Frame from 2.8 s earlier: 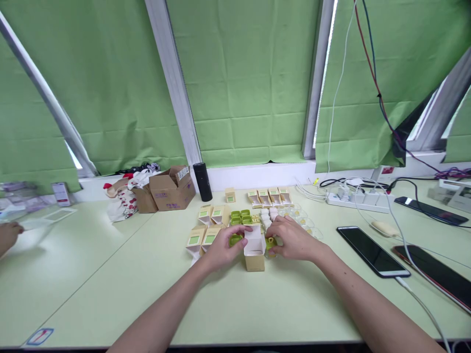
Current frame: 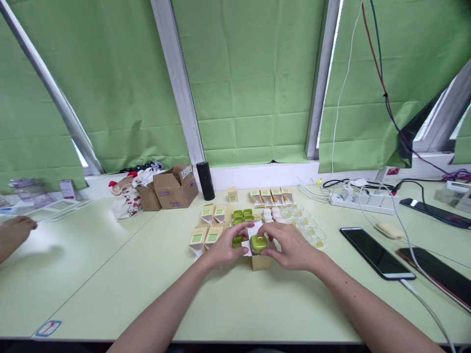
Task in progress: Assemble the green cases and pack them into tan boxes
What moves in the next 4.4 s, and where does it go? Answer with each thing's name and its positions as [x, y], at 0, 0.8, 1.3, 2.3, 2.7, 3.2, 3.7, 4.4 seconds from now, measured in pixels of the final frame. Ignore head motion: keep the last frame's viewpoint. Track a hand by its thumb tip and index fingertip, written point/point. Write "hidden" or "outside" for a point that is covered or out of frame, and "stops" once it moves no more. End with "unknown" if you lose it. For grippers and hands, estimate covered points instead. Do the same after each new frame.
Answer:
left hand: [248, 253]/[254, 226] [249, 253]/[254, 226] [251, 252]/[255, 226] [251, 242]/[255, 227] [254, 241]/[252, 230] stops
right hand: [264, 250]/[262, 241] [264, 245]/[261, 250] [263, 245]/[261, 252] [276, 238]/[265, 224] [273, 240]/[266, 222] [265, 239]/[265, 222] [263, 241]/[264, 220] [262, 241]/[262, 225]

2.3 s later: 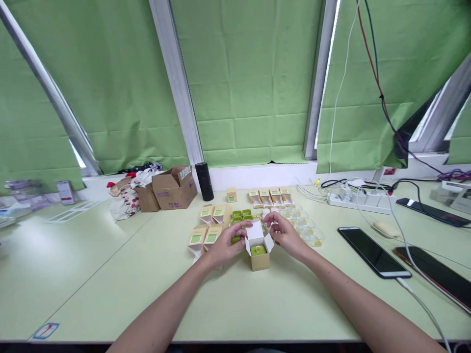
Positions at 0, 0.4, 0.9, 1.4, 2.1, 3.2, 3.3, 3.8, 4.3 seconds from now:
left hand: [250, 242]/[254, 227] [253, 241]/[251, 230] [256, 243]/[251, 230] [255, 244]/[251, 231] [256, 243]/[248, 228] [252, 244]/[252, 240] [249, 244]/[253, 239] [251, 250]/[250, 250] [251, 253]/[252, 255]
right hand: [274, 237]/[264, 224] [272, 240]/[265, 222] [264, 239]/[264, 222] [261, 240]/[263, 220] [261, 241]/[261, 225] [266, 240]/[263, 239] [266, 242]/[265, 241] [269, 251]/[268, 251] [271, 255]/[270, 255]

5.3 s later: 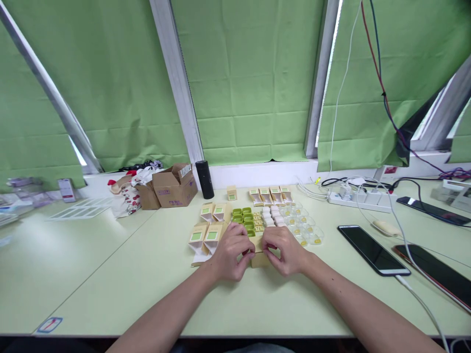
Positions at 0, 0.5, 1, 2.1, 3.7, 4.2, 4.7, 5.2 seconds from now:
small tan cardboard box: [259, 254] [259, 252] [257, 252] [262, 248] [235, 190] [234, 197] stops
left hand: [252, 254]/[253, 259] [248, 236]/[253, 237] [247, 235]/[251, 238] [247, 235]/[249, 241] [235, 192]/[237, 185] [235, 198]/[233, 191] [236, 198]/[234, 193] unknown
right hand: [270, 254]/[268, 256] [268, 254]/[262, 242] [267, 249]/[263, 233] [280, 234]/[268, 226] [277, 235]/[266, 222] [275, 235]/[264, 222] stops

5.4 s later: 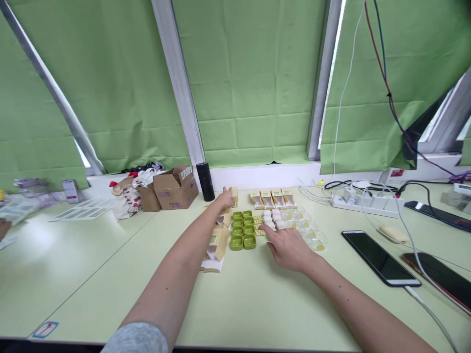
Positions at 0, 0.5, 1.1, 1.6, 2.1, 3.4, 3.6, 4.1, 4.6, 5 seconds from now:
green square case lid: [249, 242] [249, 242] [249, 242] [249, 242] [254, 238] [258, 230] stops
left hand: [236, 198]/[233, 193] [233, 191]/[237, 184] [246, 248]/[244, 251] [245, 250]/[245, 254] [248, 245]/[249, 251] [249, 236]/[254, 225] [250, 235]/[251, 223] [249, 231]/[249, 228] [249, 231]/[251, 231] [250, 234]/[250, 228]
right hand: [274, 245]/[263, 230] [269, 253]/[267, 254] [268, 255]/[264, 254] [266, 249]/[266, 254] [264, 244]/[259, 229] [263, 237]/[261, 221] [262, 236]/[261, 220] [261, 240]/[257, 219] [260, 237]/[257, 222] [261, 235]/[258, 222]

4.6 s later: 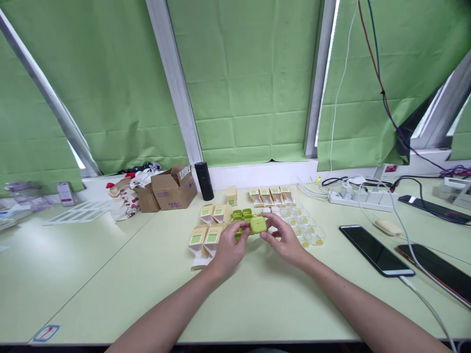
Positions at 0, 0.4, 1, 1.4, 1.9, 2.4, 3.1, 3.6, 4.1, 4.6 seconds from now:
green square case lid: [258, 226] [258, 225] [255, 231] [247, 222] [249, 224] [248, 223] [250, 225] [251, 227] [252, 227] [255, 228]
small yellow plastic insert: hidden hidden hidden [260, 230] [260, 230] [259, 232] [262, 220] [265, 221] [263, 221] [261, 226]
left hand: [249, 227]/[251, 228] [251, 231]/[250, 224] [252, 236]/[259, 222] [246, 231]/[245, 215] [250, 232]/[245, 217] [249, 230]/[244, 216] [252, 234]/[247, 218] [253, 235]/[249, 219] [253, 235]/[249, 219] [254, 238]/[254, 221]
right hand: [260, 233]/[258, 218] [262, 230]/[258, 219] [263, 228]/[256, 224] [273, 244]/[261, 238] [271, 238]/[264, 241] [266, 232]/[260, 233] [267, 220]/[267, 223] [271, 216]/[275, 225] [265, 223]/[267, 220] [264, 228]/[261, 226]

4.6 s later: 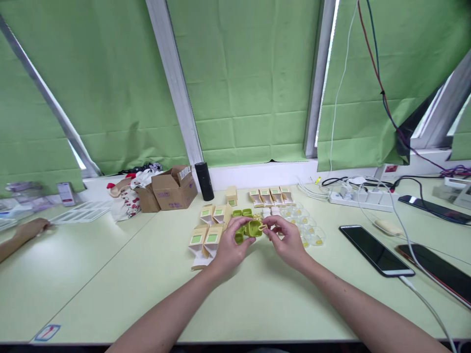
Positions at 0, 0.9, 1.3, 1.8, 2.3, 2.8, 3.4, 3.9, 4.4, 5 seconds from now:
left hand: [253, 238]/[253, 221] [255, 242]/[259, 225] [255, 243]/[260, 226] [255, 244]/[261, 226] [256, 244]/[261, 227] [254, 239]/[255, 223] [251, 230]/[251, 222] [254, 230]/[254, 232] stops
right hand: [264, 228]/[261, 226] [267, 232]/[260, 235] [266, 233]/[260, 238] [265, 234]/[259, 240] [262, 234]/[258, 239] [266, 235]/[259, 230] [264, 235]/[257, 217] [263, 235]/[257, 222] stops

